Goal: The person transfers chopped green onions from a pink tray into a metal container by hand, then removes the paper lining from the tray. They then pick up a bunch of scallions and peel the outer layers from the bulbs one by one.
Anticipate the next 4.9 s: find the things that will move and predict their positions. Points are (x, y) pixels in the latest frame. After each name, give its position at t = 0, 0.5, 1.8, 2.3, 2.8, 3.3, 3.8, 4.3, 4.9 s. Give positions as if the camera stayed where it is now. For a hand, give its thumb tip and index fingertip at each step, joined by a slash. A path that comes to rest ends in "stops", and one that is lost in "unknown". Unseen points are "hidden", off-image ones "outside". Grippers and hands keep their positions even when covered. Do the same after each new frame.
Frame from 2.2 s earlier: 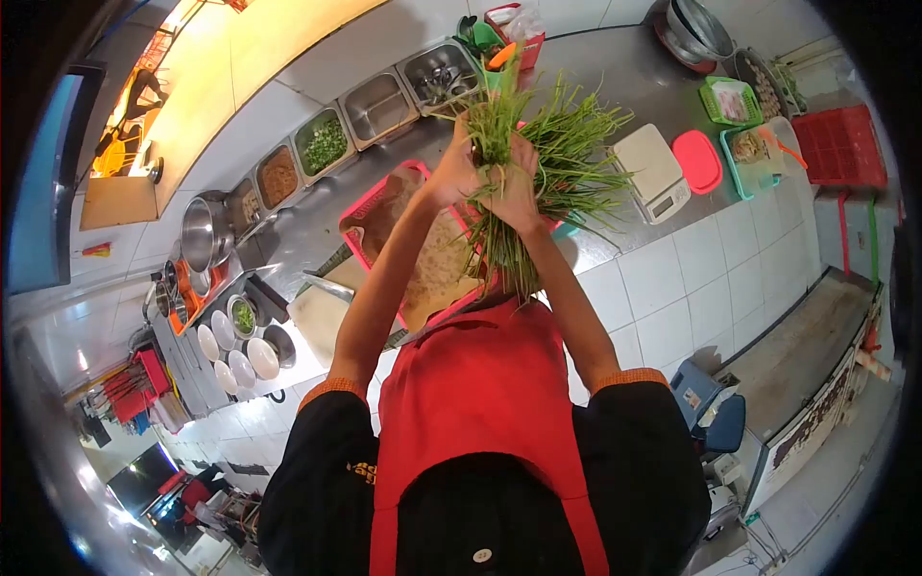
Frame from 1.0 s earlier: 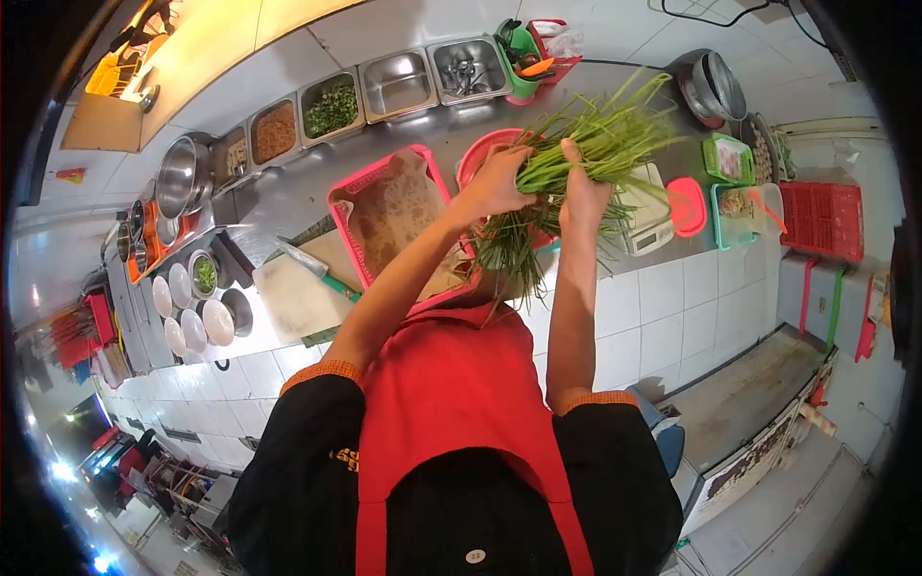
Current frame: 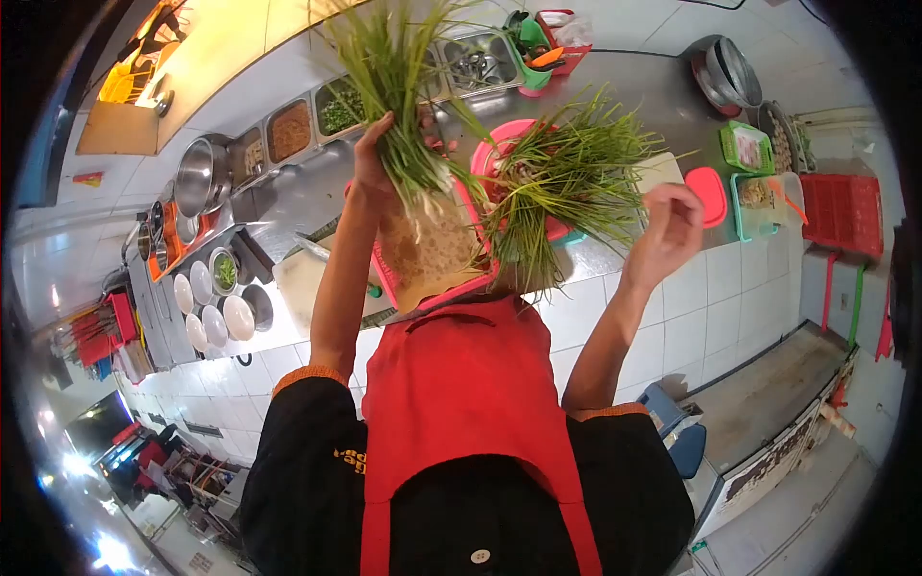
bunch of scallions: (396, 115) (270, 228) (167, 357) stops
scallion with thick bulb: hidden hidden (340, 206) (265, 273) (198, 326) (206, 311) (213, 300) (207, 301) (202, 304)
left hand: (387, 114)/(424, 107) (281, 217)/(306, 199) (285, 300)/(277, 291) (272, 279)/(287, 287) (193, 322)/(205, 316) (206, 308)/(216, 304) (207, 300)/(216, 290) (202, 298)/(210, 290) (198, 298)/(207, 296)
right hand: (655, 190)/(664, 185) (382, 254)/(378, 232) (351, 215)/(355, 203) (284, 291)/(289, 287) (271, 281)/(270, 293) (262, 316)/(261, 301) (232, 299)/(233, 292) (234, 308)/(237, 306) (232, 320)/(229, 304)

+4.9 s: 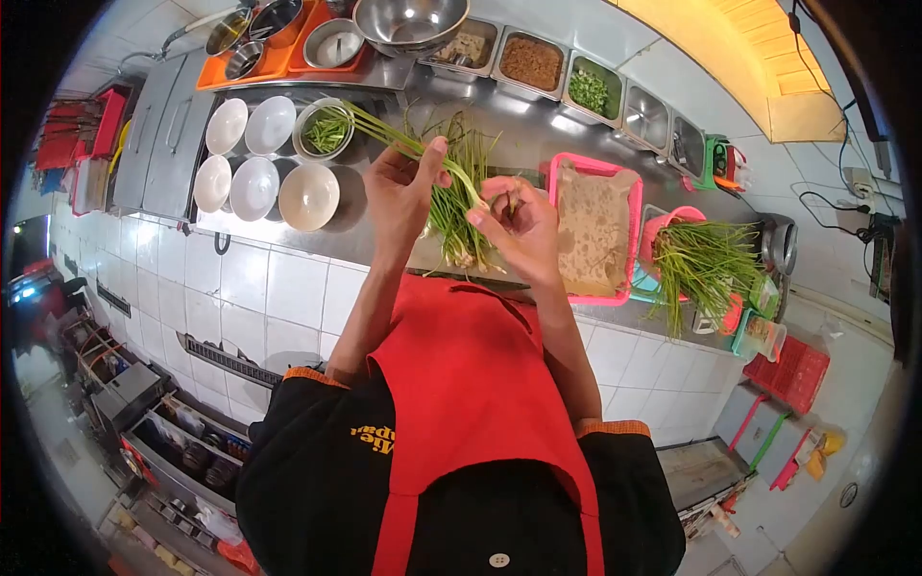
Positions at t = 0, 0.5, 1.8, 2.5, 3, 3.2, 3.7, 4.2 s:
scallion with thick bulb: (424, 154) (431, 150) (455, 156) (435, 155) (434, 156) (452, 150) (457, 164) (471, 161)
left hand: (441, 144)/(440, 151) (471, 180)/(463, 179) (481, 184)/(476, 193) (454, 169)/(454, 170) (470, 179)/(462, 181) (481, 188)/(465, 189) (480, 193)/(463, 196) (484, 195)/(467, 195)
right hand: (473, 211)/(485, 190) (492, 201)/(484, 198) (488, 206)/(488, 205) (516, 204)/(509, 205) (505, 213)/(501, 199) stops

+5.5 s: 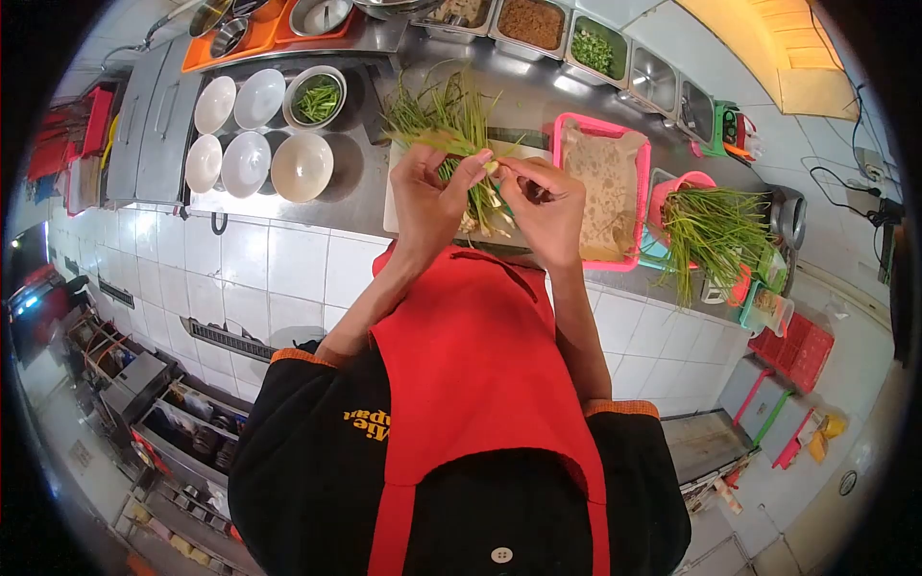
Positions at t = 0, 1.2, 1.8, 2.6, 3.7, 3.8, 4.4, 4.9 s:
scallion with thick bulb: (449, 145) (426, 150) (423, 151) (415, 143) (430, 140) (435, 134) (401, 124) (404, 172)
left hand: (481, 159)/(472, 148) (475, 156)/(466, 148) (475, 155)/(467, 148) (470, 151)/(464, 140) (475, 168)/(460, 138) (475, 173)/(462, 140) (442, 157)/(426, 127) (424, 205)/(409, 189)
right hand: (504, 174)/(502, 160) (505, 170)/(503, 168) (493, 186)/(492, 174) (492, 178)/(489, 170) (514, 165)/(504, 169) (535, 167)/(524, 171) (724, 210)/(722, 211) (627, 156)/(613, 140)

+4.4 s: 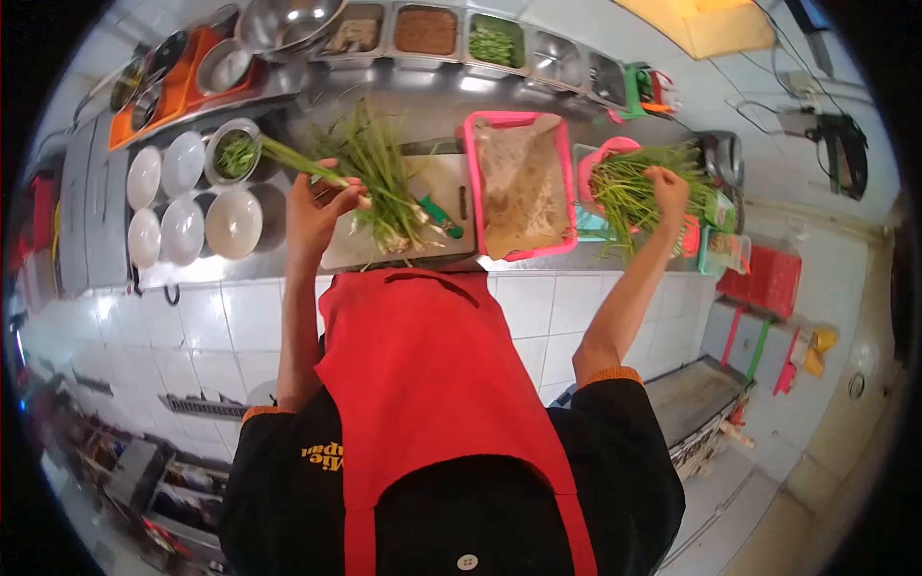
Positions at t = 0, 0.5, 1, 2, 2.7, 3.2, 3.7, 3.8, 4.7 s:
scallion with thick bulb: (307, 166) (328, 208) (320, 218) stops
left hand: (353, 188)/(334, 161) (355, 235)/(338, 223) (364, 231)/(349, 224) (339, 226)/(339, 223) (353, 238)/(349, 241) (351, 237)/(339, 234) (379, 231)/(370, 224) (372, 231)/(366, 225) (405, 202)/(412, 219)
right hand: (652, 168)/(651, 169) (532, 141)/(516, 129) (502, 145)/(489, 167) (713, 173)/(698, 173) (401, 217)/(402, 205) (409, 221)/(411, 216) (401, 225)/(403, 219) (404, 224)/(407, 216) (419, 212)/(417, 216)

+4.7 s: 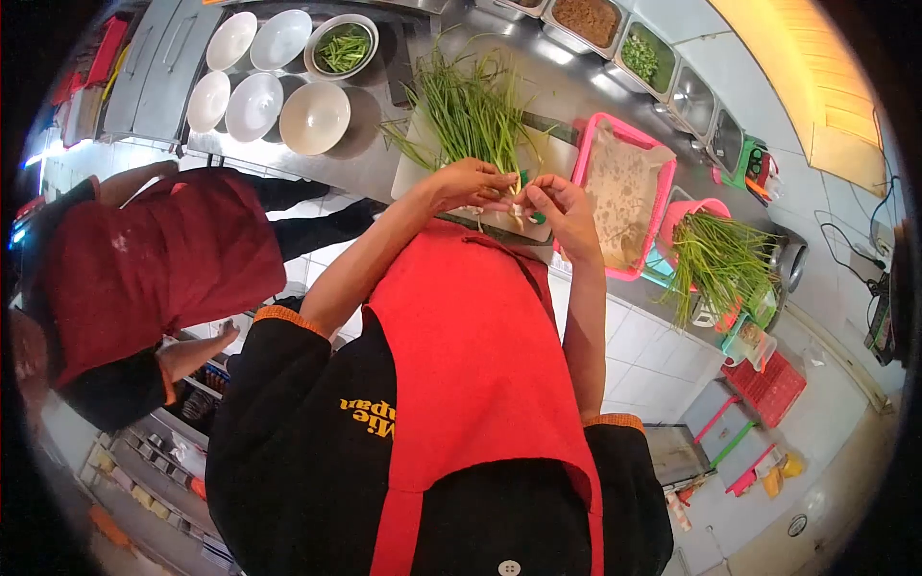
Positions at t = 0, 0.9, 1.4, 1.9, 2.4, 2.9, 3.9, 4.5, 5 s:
thin scallion: (513, 166) (492, 134) (495, 127) (496, 126) (483, 123) (476, 119) (466, 131) (477, 134) (472, 125)
left hand: (514, 171)/(511, 189) (505, 154)/(504, 157) (508, 154)/(512, 151) (511, 153)/(517, 148) (506, 147)/(513, 139) (504, 148)/(509, 144) (481, 154)/(491, 150) (513, 168)/(520, 158) (509, 153)/(516, 156)
right hand: (532, 188)/(526, 191) (543, 187)/(537, 174) (509, 189)/(510, 177) (514, 186)/(508, 188) (522, 173)/(514, 174) (514, 170)/(510, 168) (515, 168)/(512, 171) (528, 188)/(523, 189) (552, 178)/(538, 183)

